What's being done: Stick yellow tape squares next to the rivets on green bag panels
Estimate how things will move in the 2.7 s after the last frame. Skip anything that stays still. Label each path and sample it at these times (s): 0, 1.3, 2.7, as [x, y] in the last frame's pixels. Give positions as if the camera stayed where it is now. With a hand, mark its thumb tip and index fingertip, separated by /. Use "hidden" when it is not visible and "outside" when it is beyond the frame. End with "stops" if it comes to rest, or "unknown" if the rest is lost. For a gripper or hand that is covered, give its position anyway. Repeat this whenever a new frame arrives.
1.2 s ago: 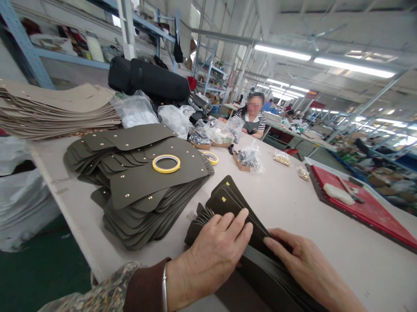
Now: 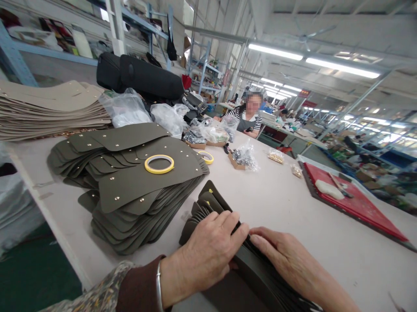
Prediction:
thick stack of green bag panels: [241, 251] [252, 260] [253, 259]
left hand: [237, 259]/[248, 231] [235, 255]/[239, 234] [236, 254]/[245, 234]
right hand: [253, 235]/[245, 241] [324, 263]/[310, 239] [296, 307]/[332, 275]

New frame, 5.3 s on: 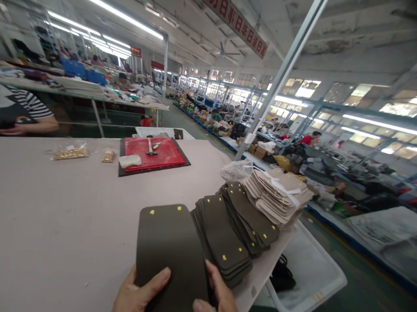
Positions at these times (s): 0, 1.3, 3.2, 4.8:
small bunch of green bag panels: [251, 215] [251, 215] [252, 195] [226, 224]

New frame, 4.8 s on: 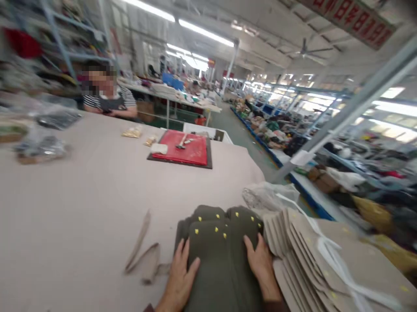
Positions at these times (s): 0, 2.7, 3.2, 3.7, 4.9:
small bunch of green bag panels: [214, 270] [205, 293] stops
beige fabric tie strip: [143, 258] [143, 258] [143, 258] [143, 258] [151, 253]
left hand: [197, 260]/[192, 243] [184, 261]/[171, 245] [185, 262]/[171, 246] unknown
right hand: [246, 236]/[254, 232] [254, 259]/[253, 259] [251, 245]/[249, 246] [259, 256]/[258, 252] [263, 265]/[265, 257]

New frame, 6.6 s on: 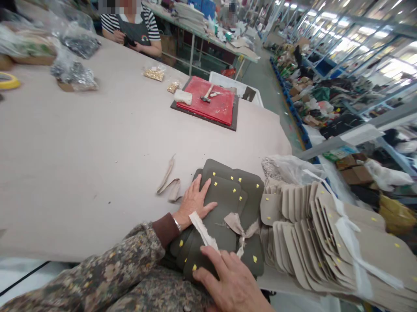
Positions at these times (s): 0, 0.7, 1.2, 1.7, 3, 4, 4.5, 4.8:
beige fabric tie strip: [231, 230] [235, 218] [212, 206] [209, 200] [204, 192] [202, 184] [203, 186] [204, 187]
right hand: [201, 296]/[196, 273] [248, 220]/[245, 218] [172, 169]/[173, 172] [210, 187]/[205, 174] [205, 186]/[203, 195] [212, 186]/[202, 192] unknown

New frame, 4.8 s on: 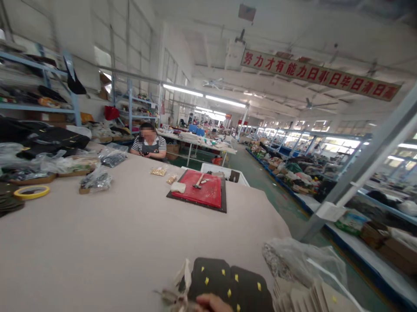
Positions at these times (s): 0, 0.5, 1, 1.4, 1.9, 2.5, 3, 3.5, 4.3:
beige fabric tie strip: [194, 300] [196, 303] outside outside outside outside outside outside outside

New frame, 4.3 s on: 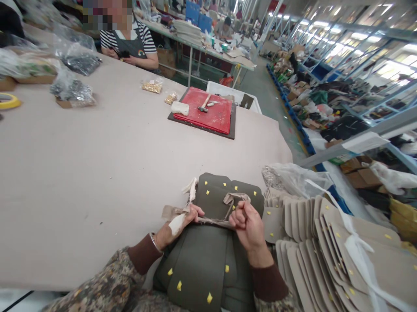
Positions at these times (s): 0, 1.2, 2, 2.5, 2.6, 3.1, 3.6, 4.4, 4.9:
beige fabric tie strip: [210, 222] [209, 223] [210, 222] [215, 218] [216, 218] [213, 217] [216, 216] [207, 218] [207, 216]
left hand: [195, 210]/[196, 223] [196, 213]/[194, 226] [196, 210]/[197, 220] [202, 204]/[203, 216] [203, 202]/[202, 215] [208, 202]/[196, 216] [199, 205]/[189, 219] [191, 200]/[181, 216] [188, 199]/[178, 214]

